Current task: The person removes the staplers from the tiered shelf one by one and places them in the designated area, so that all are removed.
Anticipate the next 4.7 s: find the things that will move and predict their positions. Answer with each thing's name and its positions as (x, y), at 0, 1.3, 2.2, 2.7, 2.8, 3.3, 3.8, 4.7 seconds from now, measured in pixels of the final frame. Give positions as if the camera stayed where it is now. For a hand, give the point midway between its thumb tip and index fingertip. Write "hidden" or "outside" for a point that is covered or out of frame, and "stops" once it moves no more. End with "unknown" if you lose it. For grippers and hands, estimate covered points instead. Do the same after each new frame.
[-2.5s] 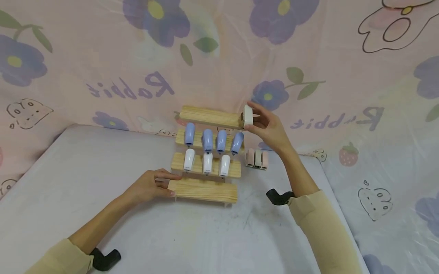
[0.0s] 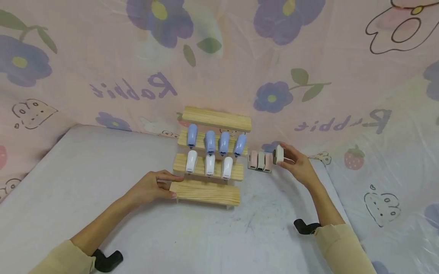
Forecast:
white mini stapler: (279, 155) (275, 164) stops
right hand: (282, 153) (278, 162) (281, 159) (282, 153) (281, 152) (276, 150) (268, 150) (248, 146)

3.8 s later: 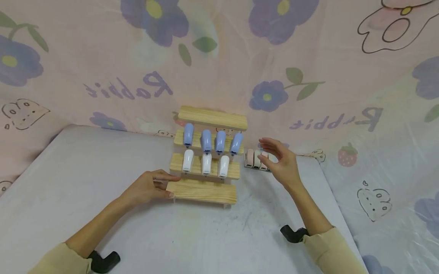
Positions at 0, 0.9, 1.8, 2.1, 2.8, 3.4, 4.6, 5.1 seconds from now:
blue mini stapler: (237, 143) (236, 143) (240, 144) (248, 146) (256, 159) (253, 171) (251, 174) (251, 174)
right hand: (264, 149) (244, 145) (244, 144) (251, 147) (260, 159) (257, 172) (254, 175) (254, 174)

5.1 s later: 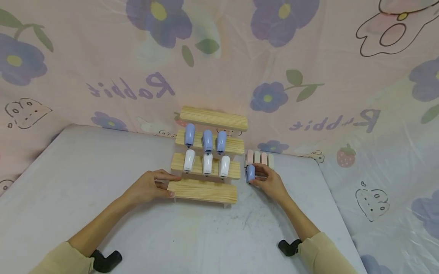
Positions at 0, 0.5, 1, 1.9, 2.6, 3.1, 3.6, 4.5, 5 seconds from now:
blue mini stapler: (222, 141) (222, 141) (222, 141) (222, 141) (222, 141) (221, 141) (221, 141) (229, 143) (238, 146)
right hand: (254, 174) (260, 168) (260, 161) (248, 148) (235, 141) (227, 140) (223, 141) (232, 143) (241, 145)

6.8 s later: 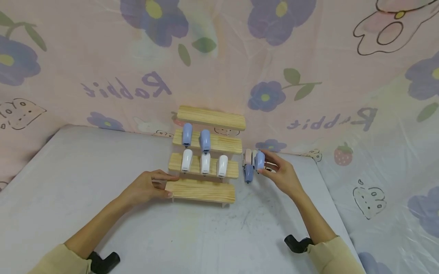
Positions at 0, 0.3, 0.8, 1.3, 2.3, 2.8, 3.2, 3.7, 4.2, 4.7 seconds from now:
blue mini stapler: (259, 161) (261, 165) (260, 170) (258, 173) (257, 176) (257, 176) (257, 180) stops
right hand: (263, 161) (264, 164) (263, 169) (261, 173) (259, 176) (261, 174) (267, 169) (267, 159) (260, 154) (248, 149)

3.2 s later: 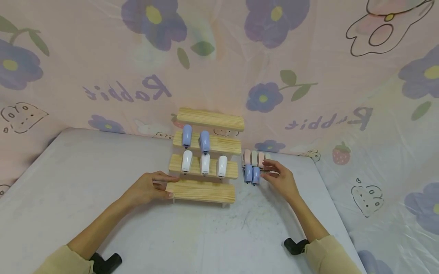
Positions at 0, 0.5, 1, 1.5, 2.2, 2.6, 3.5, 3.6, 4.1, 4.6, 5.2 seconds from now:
blue mini stapler: (204, 141) (204, 141) (204, 141) (204, 141) (204, 141) (204, 141) (204, 140) (205, 140) (207, 140) (212, 142) (221, 144)
right hand: (266, 169) (266, 159) (258, 153) (247, 149) (229, 144) (221, 142) (206, 141) (205, 141) (207, 141) (213, 142) (223, 144)

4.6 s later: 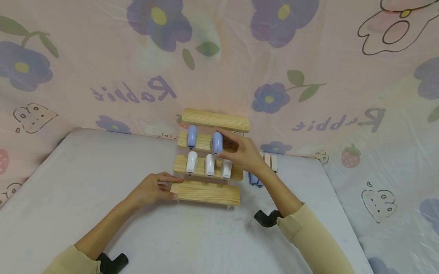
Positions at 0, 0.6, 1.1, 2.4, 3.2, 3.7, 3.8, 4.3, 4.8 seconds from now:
blue mini stapler: (217, 143) (226, 145) (235, 148) (259, 158) (270, 167) (272, 171) (273, 173) (270, 178) (270, 179)
right hand: (218, 143) (228, 145) (238, 148) (262, 159) (272, 168) (275, 172) (275, 174) (274, 178) (271, 180)

